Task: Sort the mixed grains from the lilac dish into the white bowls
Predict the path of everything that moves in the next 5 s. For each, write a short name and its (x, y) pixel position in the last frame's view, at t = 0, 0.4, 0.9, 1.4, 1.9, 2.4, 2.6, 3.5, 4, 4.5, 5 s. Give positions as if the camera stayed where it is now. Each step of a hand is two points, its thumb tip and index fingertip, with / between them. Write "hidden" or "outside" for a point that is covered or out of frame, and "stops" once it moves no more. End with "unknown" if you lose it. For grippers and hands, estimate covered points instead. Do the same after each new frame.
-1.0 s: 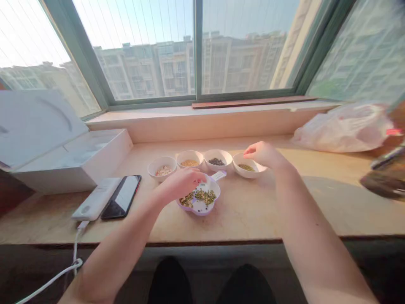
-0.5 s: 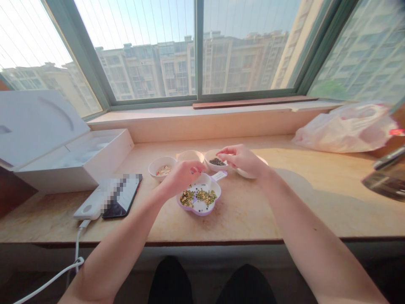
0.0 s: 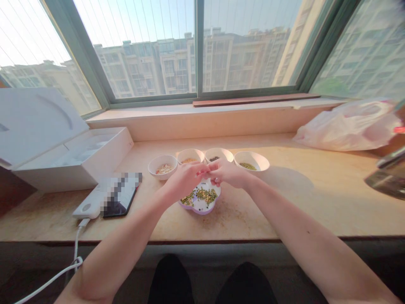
pinch of green mung beans: hidden (209, 171) (209, 160) (228, 146) (240, 156) hidden hidden hidden hidden hidden hidden
pinch of green mung beans: hidden hidden hidden hidden hidden (206, 169) (205, 169) (228, 142) (245, 158) (242, 156) hidden
left hand: (202, 174)/(207, 178) (201, 174)/(209, 177) (193, 170)/(206, 163) (198, 171)/(208, 165) (204, 173)/(216, 168) (203, 170)/(211, 166) (204, 171)/(211, 166) (204, 205)/(210, 191) (195, 192)/(206, 195) (195, 189)/(205, 194) (197, 180)/(206, 179)
right hand: (199, 179)/(204, 181) (200, 182)/(203, 182) (208, 158)/(211, 166) (226, 147)/(227, 151) (240, 159)/(239, 161) (204, 173)/(205, 178) (204, 172)/(207, 177) (225, 143)/(226, 146) (249, 164)/(245, 163) (243, 160)/(242, 161) (217, 157)/(215, 158)

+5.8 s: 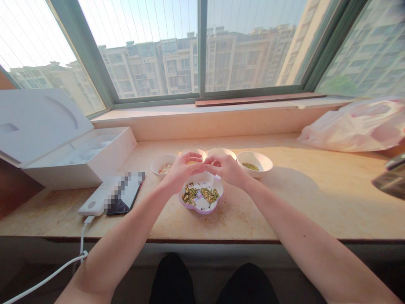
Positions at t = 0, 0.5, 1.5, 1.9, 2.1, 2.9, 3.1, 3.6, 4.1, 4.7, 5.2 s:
pinch of black beans: (204, 165) (222, 157) hidden hidden hidden hidden hidden hidden hidden hidden hidden
left hand: (206, 165)/(202, 159) (194, 181)/(200, 182) (195, 187)/(201, 191) (207, 169)/(209, 168) (207, 162)/(203, 157) (208, 166)/(203, 162) (209, 166)/(204, 164) (188, 155)/(191, 156) (192, 156)/(196, 157) stops
right hand: (202, 167)/(204, 168) (224, 156)/(222, 160) (213, 161)/(212, 164) (212, 159)/(208, 159) (211, 159)/(207, 159) (205, 169)/(205, 168) (203, 168)/(203, 169) unknown

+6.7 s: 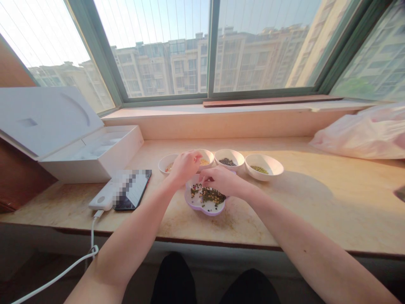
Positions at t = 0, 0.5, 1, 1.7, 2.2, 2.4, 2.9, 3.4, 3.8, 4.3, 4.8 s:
pinch of green mung beans: (201, 179) (212, 165) (248, 146) (258, 157) (255, 156) hidden hidden hidden hidden hidden hidden
pinch of green mung beans: hidden hidden hidden hidden hidden hidden (208, 169) (211, 168) (215, 172) (231, 150) (248, 147)
left hand: (197, 160)/(202, 161) (199, 176)/(202, 183) (200, 188)/(208, 193) (201, 185)/(213, 190) (208, 176)/(216, 170) (210, 169)/(215, 162) (213, 166)/(210, 160) (201, 169)/(208, 171) (204, 196)/(211, 199) (204, 190)/(214, 196) (202, 186)/(219, 191)
right hand: (204, 184)/(200, 186) (211, 163)/(212, 161) (250, 149)/(246, 148) (260, 161)/(256, 159) (257, 161)/(255, 161) (247, 152)/(244, 153) (207, 169)/(207, 170) (210, 167)/(212, 173) (214, 171)/(219, 179) (230, 150)/(230, 154) (249, 150)/(248, 151)

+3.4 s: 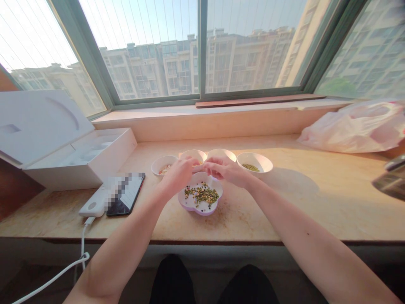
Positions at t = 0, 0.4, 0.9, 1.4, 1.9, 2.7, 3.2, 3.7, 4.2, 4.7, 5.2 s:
pinch of green mung beans: (204, 168) (207, 172) (222, 150) (239, 146) (242, 156) hidden hidden hidden hidden hidden hidden
pinch of green mung beans: hidden hidden hidden hidden hidden (202, 171) (208, 169) (214, 166) (214, 165) (218, 159) (246, 153)
left hand: (195, 169)/(201, 171) (199, 197)/(205, 199) (198, 190)/(208, 196) (196, 186)/(213, 190) (203, 174)/(213, 169) (205, 173)/(204, 158) (200, 182)/(206, 183) unknown
right hand: (203, 167)/(205, 174) (206, 172)/(212, 179) (222, 150)/(222, 154) (240, 149)/(239, 150) (244, 157)/(246, 159) (200, 174)/(198, 174) (206, 165)/(208, 174) (213, 158)/(218, 171) (213, 158)/(217, 169) (216, 159)/(221, 165) (247, 157)/(246, 159)

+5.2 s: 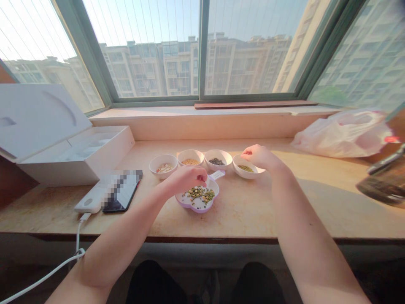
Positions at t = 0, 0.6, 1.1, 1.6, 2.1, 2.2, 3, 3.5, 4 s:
pinch of green mung beans: hidden hidden (202, 171) (205, 170) (214, 166) (220, 160) (244, 156) hidden hidden
left hand: (204, 183)/(203, 185) (206, 179)/(201, 178) (203, 172)/(198, 175) (202, 172)/(199, 171) unknown
right hand: (243, 158)/(242, 160) (209, 161)/(207, 164) (200, 174)/(203, 177) (201, 171)/(201, 176) (214, 169)/(215, 174) (220, 160)/(221, 164) (244, 160)/(242, 159) (200, 172)/(204, 177) (216, 157)/(212, 159)

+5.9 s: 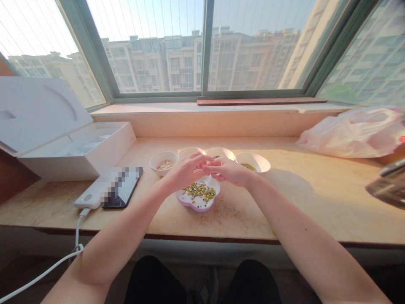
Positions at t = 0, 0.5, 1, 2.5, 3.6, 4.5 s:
pinch of mixed grains: (204, 168) (215, 166) (216, 161) (223, 148) hidden hidden
left hand: (207, 170)/(212, 164) (199, 202)/(206, 189) (198, 187)/(201, 193) (201, 183)/(205, 187) (204, 165)/(209, 160) (206, 197)/(202, 196)
right hand: (203, 169)/(206, 176) (215, 166)/(217, 175) (217, 158)/(219, 165) (227, 152)/(220, 149) (205, 164)/(204, 169) (249, 154)/(246, 156)

